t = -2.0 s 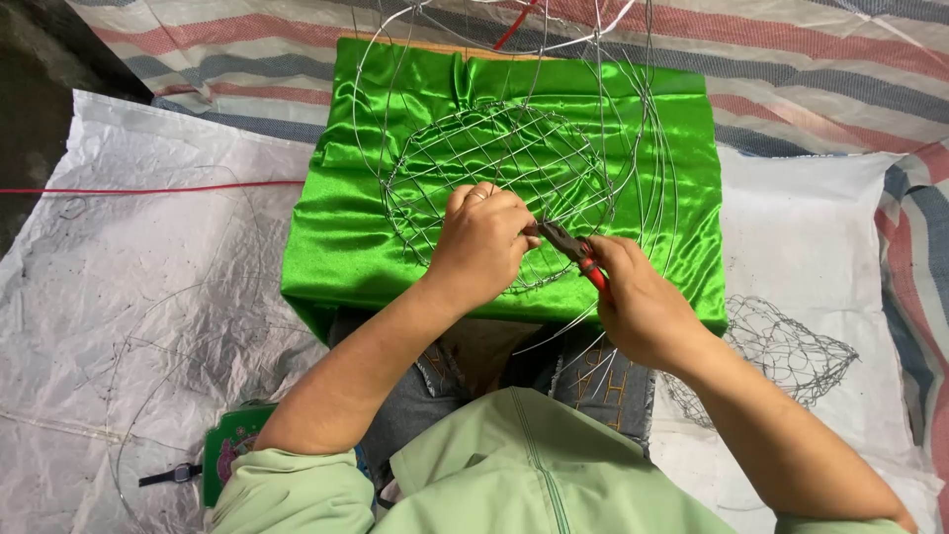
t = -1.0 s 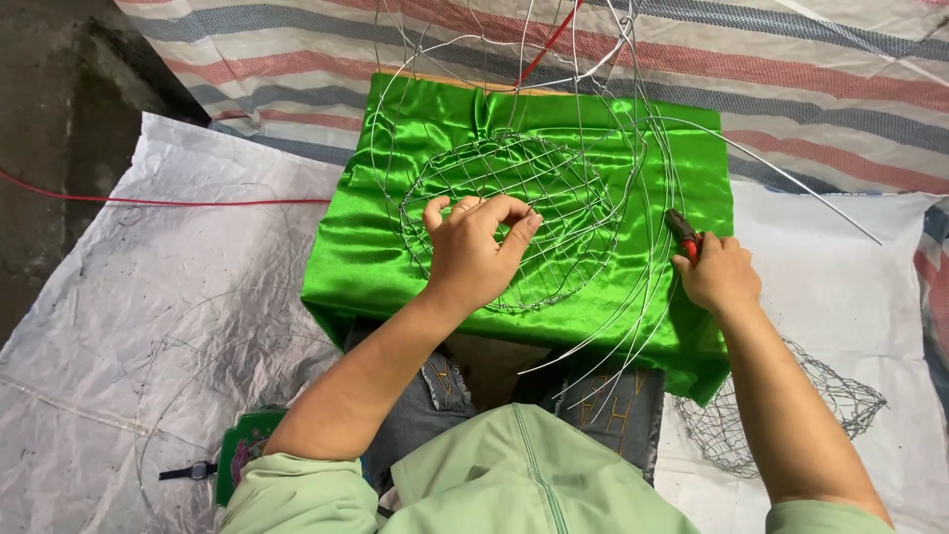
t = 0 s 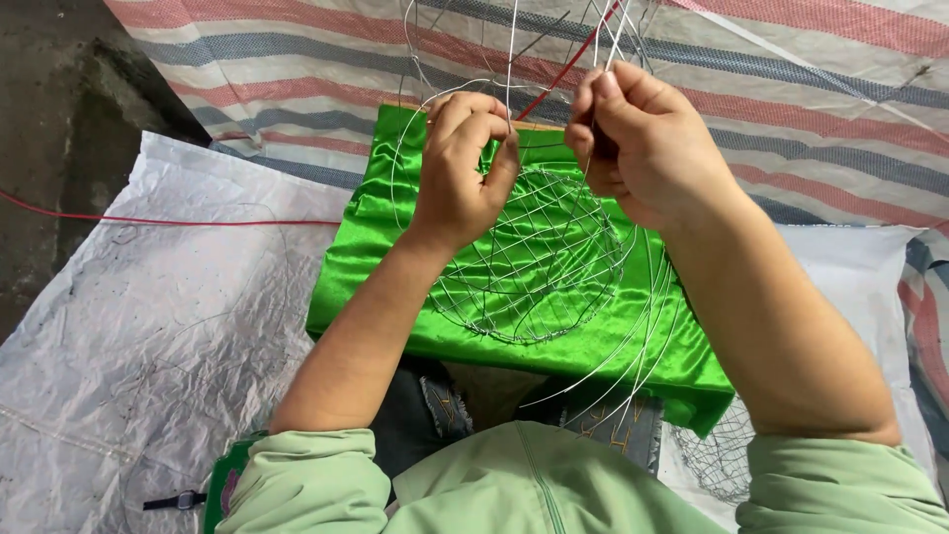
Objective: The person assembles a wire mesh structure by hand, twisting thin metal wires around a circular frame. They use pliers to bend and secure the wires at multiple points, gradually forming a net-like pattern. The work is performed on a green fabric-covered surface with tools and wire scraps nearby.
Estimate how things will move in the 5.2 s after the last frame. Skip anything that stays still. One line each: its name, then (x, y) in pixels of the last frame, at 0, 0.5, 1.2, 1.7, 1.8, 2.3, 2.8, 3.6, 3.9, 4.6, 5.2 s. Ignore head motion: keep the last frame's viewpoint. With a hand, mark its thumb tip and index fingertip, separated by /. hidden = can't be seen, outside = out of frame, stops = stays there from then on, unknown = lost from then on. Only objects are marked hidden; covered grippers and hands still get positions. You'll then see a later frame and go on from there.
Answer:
left hand: (518, 139)/(510, 140) (549, 177)/(512, 151) (559, 168)/(508, 158) (546, 151)/(516, 153) (545, 149)/(513, 153) (512, 132)/(503, 148) (507, 133)/(502, 144) (527, 134)/(518, 119) (535, 140)/(515, 108) (506, 135)/(500, 124) (547, 128)/(508, 137)
right hand: (600, 72)/(586, 102) (542, 63)/(533, 98) (538, 80)/(562, 103) (554, 102)/(562, 121) (552, 102)/(558, 115) (542, 102)/(555, 119) (524, 96)/(545, 112) (524, 103)/(542, 131) (546, 100)/(549, 135) (549, 204)/(562, 154) (575, 149)/(568, 108)

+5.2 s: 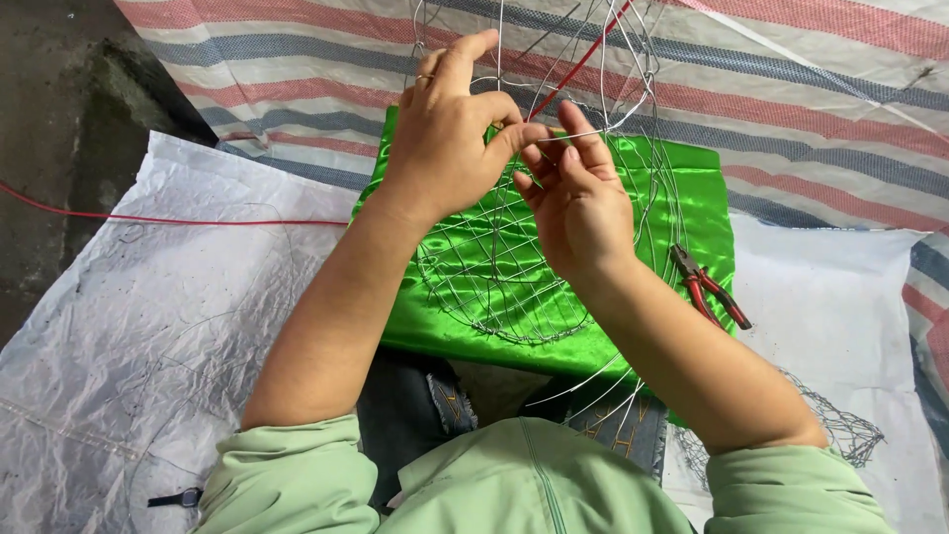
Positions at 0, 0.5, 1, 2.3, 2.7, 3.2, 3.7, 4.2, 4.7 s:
left hand: (542, 125)/(505, 135) (510, 78)/(496, 82) (519, 95)/(549, 16) (514, 116)/(508, 108) (493, 125)/(474, 110) (542, 110)/(525, 109) (545, 130)/(539, 93) (523, 200)/(563, 98) (546, 196)/(505, 153)
right hand: (571, 146)/(565, 106) (553, 157)/(555, 119) (558, 143)/(562, 98) (504, 164)/(574, 91) (521, 163)/(594, 88) (518, 123)/(593, 49) (543, 109)/(553, 103) (533, 125)/(529, 115) (527, 130)/(517, 149)

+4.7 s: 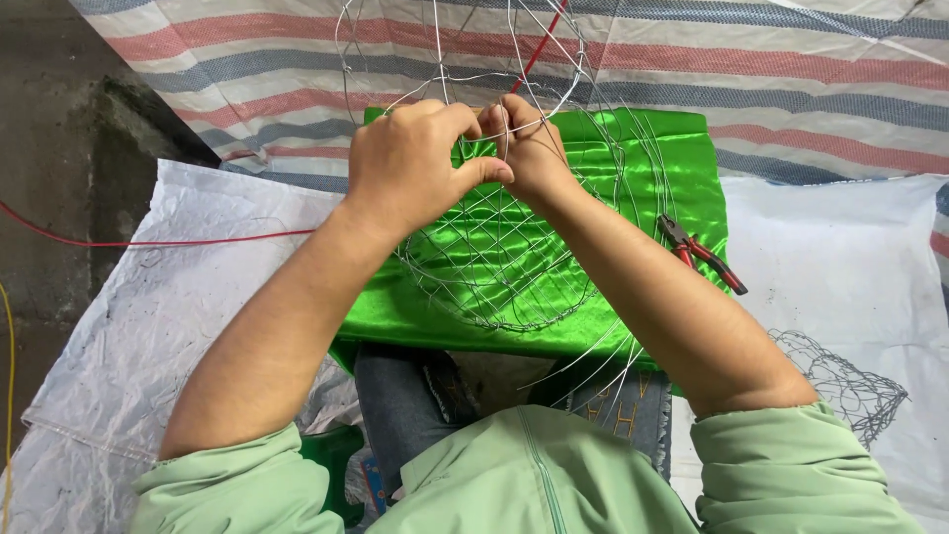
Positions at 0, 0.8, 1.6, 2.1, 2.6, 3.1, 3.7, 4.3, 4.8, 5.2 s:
left hand: (512, 173)/(465, 135) (514, 153)/(507, 161) (486, 130)/(487, 146) (498, 133)/(486, 146) (501, 138)/(493, 155) (508, 172)/(500, 160) (518, 197)/(508, 141) (520, 199)/(515, 168) (519, 208)/(507, 170) (531, 182)/(522, 186)
right hand: (490, 108)/(485, 130) (496, 167)/(490, 193) (486, 165)/(483, 185) (495, 152)/(486, 169) (495, 100)/(486, 125) (500, 95)/(494, 128) (533, 146)/(512, 164) (551, 170)/(528, 173) (553, 187)/(536, 191) (555, 207)/(550, 212)

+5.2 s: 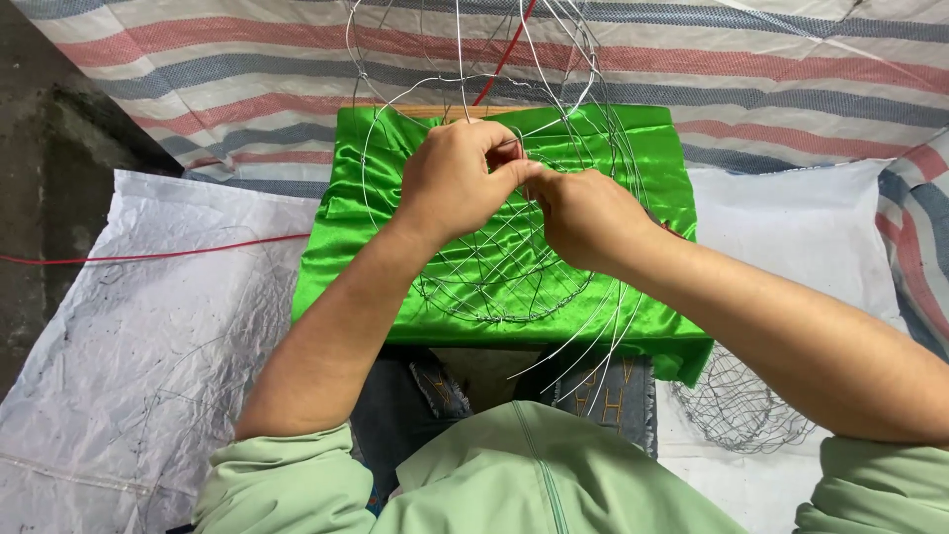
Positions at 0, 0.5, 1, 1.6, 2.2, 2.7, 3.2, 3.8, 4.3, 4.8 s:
red-handled pliers: (659, 266) (659, 266) (659, 266) (659, 266) (659, 266) (659, 266) (668, 250) (716, 241) (574, 219) (592, 173)
left hand: (525, 170)/(516, 173) (521, 142)/(514, 158) (500, 164)/(518, 123) (528, 167)/(518, 146) (529, 165)/(508, 176) (524, 165)/(521, 134) (509, 120)/(503, 120) (488, 122)/(489, 102) (501, 123)/(489, 116) (505, 93)/(491, 103)
right hand: (544, 196)/(537, 202) (603, 180)/(629, 191) (598, 29)/(552, 51) (485, 34)/outside (503, 134)/(519, 139) (592, 149)/(618, 69) (671, 288)/(693, 250) (716, 286)/(711, 263) (583, 271)/(581, 268) (627, 204)/(632, 131)

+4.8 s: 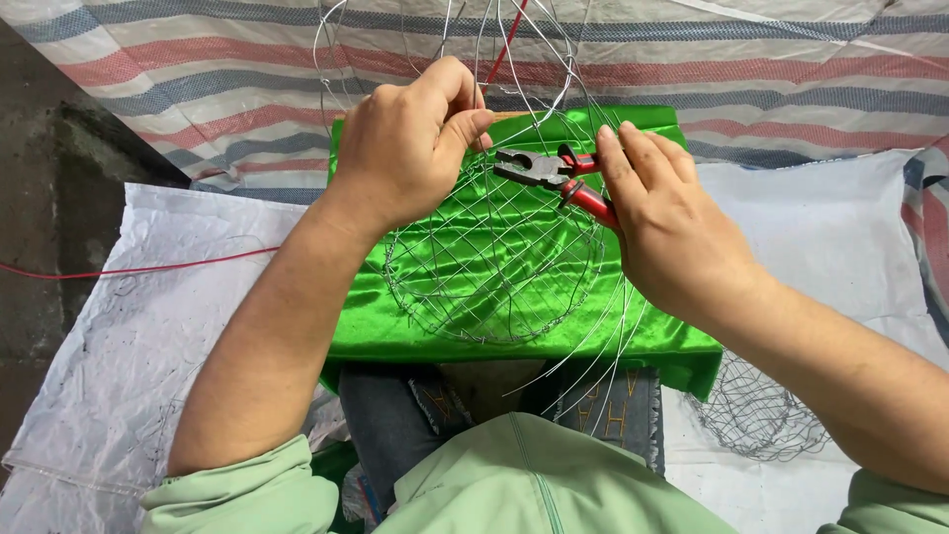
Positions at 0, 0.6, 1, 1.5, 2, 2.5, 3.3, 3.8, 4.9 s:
red-handled pliers: (569, 177) (555, 157) (547, 153) (543, 154) (536, 147) (578, 254) (571, 213) (585, 191) (575, 193)
wire frame with round mesh base: (486, 196) (475, 200) (468, 203) (465, 207) (469, 211) (470, 216) (488, 208) (488, 206) (477, 210)
left hand: (480, 105)/(468, 115) (494, 119)/(467, 122) (482, 188)/(465, 142) (491, 193)/(449, 192) (483, 198)/(452, 200) (486, 134)/(477, 101) (514, 134)/(491, 147) (517, 132)/(494, 148) (511, 129)/(502, 151)
right hand: (609, 203)/(607, 132) (603, 166)/(591, 96) (580, 147)/(580, 100) (599, 155)/(580, 113) (604, 142)/(583, 133) (603, 300)/(571, 289) (604, 253)/(590, 194) (618, 230)/(614, 164) (604, 225)/(598, 173)

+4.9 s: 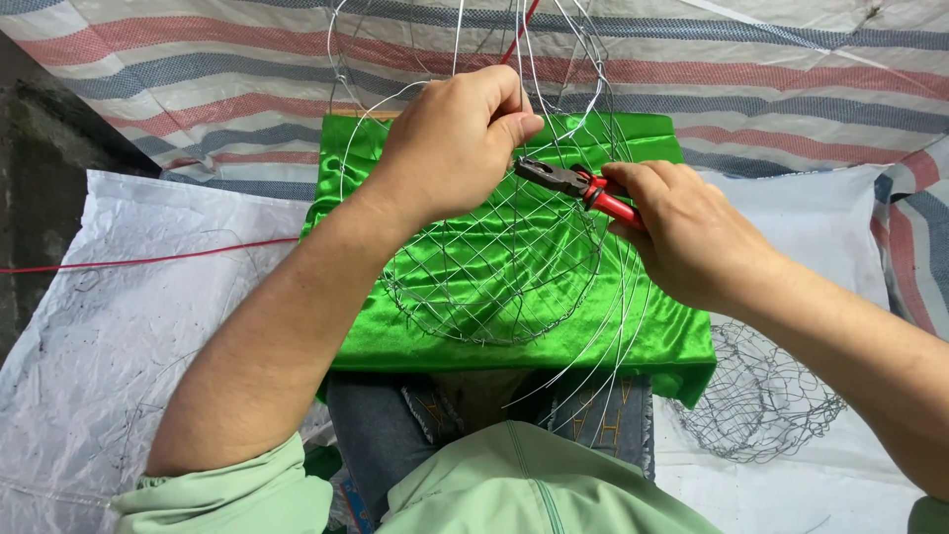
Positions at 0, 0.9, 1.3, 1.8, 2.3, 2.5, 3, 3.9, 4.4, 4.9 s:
red-handled pliers: (589, 188) (589, 185) (589, 179) (583, 179) (586, 187) (598, 209) (700, 235) (722, 257) (659, 254) (657, 253)
wire frame with round mesh base: (486, 200) (492, 199) (493, 198) (492, 199) (489, 199) (487, 200) (495, 191) (481, 203) (489, 219) (489, 213)
left hand: (527, 117)/(516, 139) (516, 108)/(530, 113) (525, 108)/(536, 103) (517, 108)/(519, 126) (512, 104)/(521, 87) (497, 112)/(506, 54) (506, 66)/(494, 46) (375, 245)/(335, 198) (342, 208)/(360, 192) (304, 200)/(333, 186)
right hand: (614, 223)/(611, 169) (619, 225)/(609, 151) (623, 220)/(613, 144) (620, 214)/(608, 139) (618, 234)/(606, 161) (636, 244)/(624, 177) (710, 285)/(692, 223) (717, 291)/(722, 264) (660, 280)/(682, 251) (635, 260)/(651, 228)

